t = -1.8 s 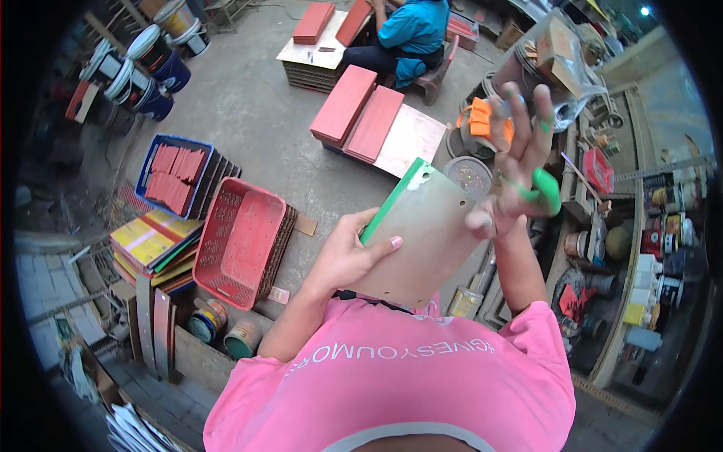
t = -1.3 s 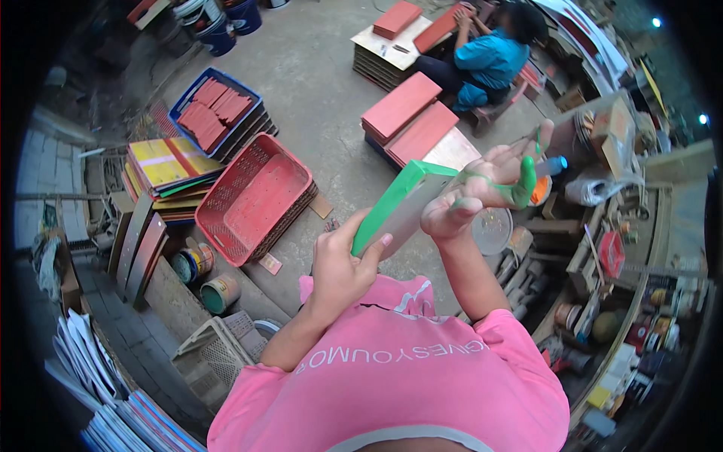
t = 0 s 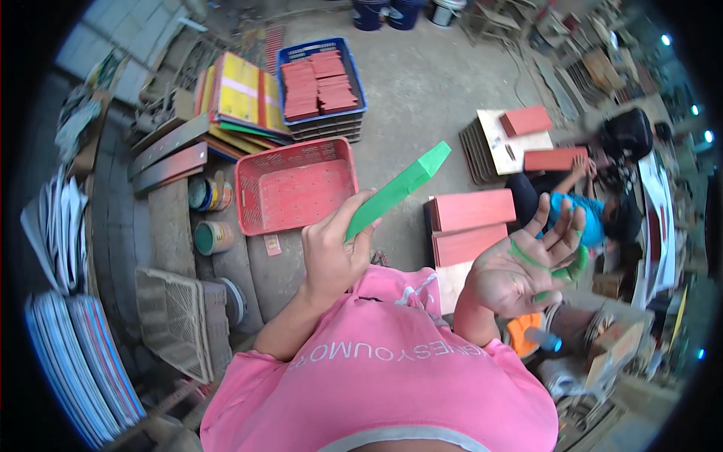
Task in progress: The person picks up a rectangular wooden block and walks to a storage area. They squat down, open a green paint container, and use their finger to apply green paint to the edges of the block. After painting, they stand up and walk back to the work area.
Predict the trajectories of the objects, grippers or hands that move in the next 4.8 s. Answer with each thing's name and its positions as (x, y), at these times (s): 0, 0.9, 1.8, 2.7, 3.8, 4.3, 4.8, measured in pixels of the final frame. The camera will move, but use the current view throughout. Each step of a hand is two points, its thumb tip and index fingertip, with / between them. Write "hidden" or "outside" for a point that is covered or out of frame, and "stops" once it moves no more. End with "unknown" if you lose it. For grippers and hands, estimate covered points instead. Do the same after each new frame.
green painted wooden block: (395, 192) (352, 146) outside outside (598, 40) (626, 59) (644, 75)
left hand: (368, 222)/(367, 194) (329, 172)/(344, 134) outside outside (596, 39)/(598, 40) (624, 57)/(627, 59) (642, 73)/(644, 74)
right hand: (558, 308)/(586, 247) (492, 172)/(503, 156) (509, 31)/(514, 28) (555, 20)/(557, 21) (609, 56)/(610, 58) (628, 61)/(632, 64) (644, 75)/(647, 77)

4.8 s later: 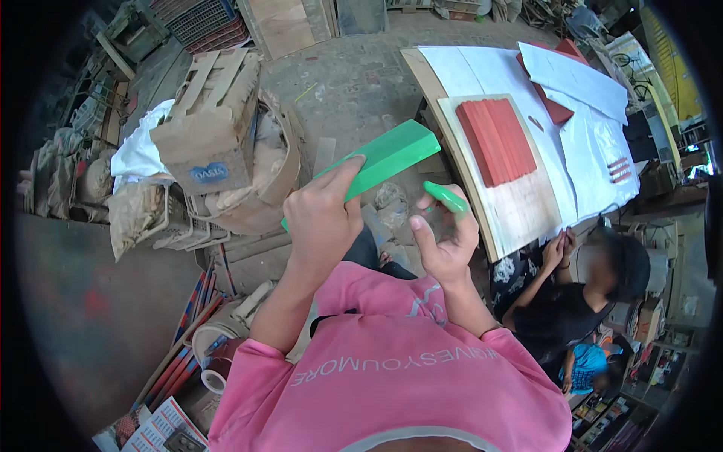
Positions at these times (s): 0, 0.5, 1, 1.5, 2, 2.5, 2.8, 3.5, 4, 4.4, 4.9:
green painted wooden block: (366, 169) (344, 26) outside outside outside outside outside outside outside (166, 18) (137, 38)
left hand: (355, 184)/(359, 159) (338, 34)/(339, 24) outside outside outside outside outside outside outside (169, 19)/(164, 19) (139, 39)/(135, 41)
right hand: (408, 218)/(424, 188) (375, 34)/(383, 18) outside outside outside outside outside outside outside (172, 1)/(169, 3) (146, 18)/(144, 21)

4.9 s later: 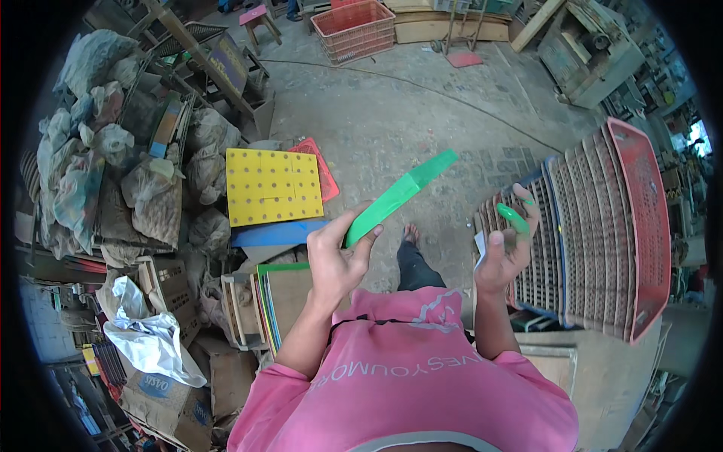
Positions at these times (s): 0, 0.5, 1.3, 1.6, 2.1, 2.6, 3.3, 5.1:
green painted wooden block: (395, 198) (408, 49) outside outside outside outside outside outside
left hand: (376, 226)/(367, 206) (381, 74)/(380, 50) outside outside outside outside outside outside
right hand: (491, 231)/(497, 206) (451, 60)/(467, 23) outside outside outside outside outside (354, 19)/(357, 20)

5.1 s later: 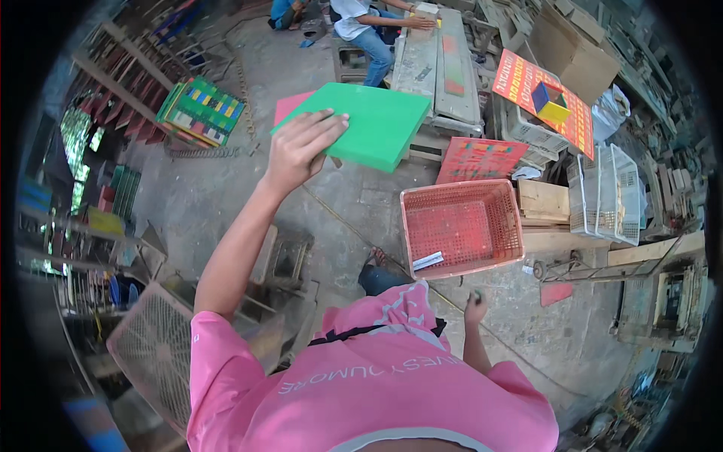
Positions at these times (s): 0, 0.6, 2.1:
green painted wooden block: (359, 123) (398, 88) (406, 109)
left hand: (328, 147)/(345, 128) (383, 98)/(395, 94) (389, 114)/(400, 114)
right hand: (471, 291)/(474, 290) (466, 313)/(466, 317) (413, 338)/(415, 347)

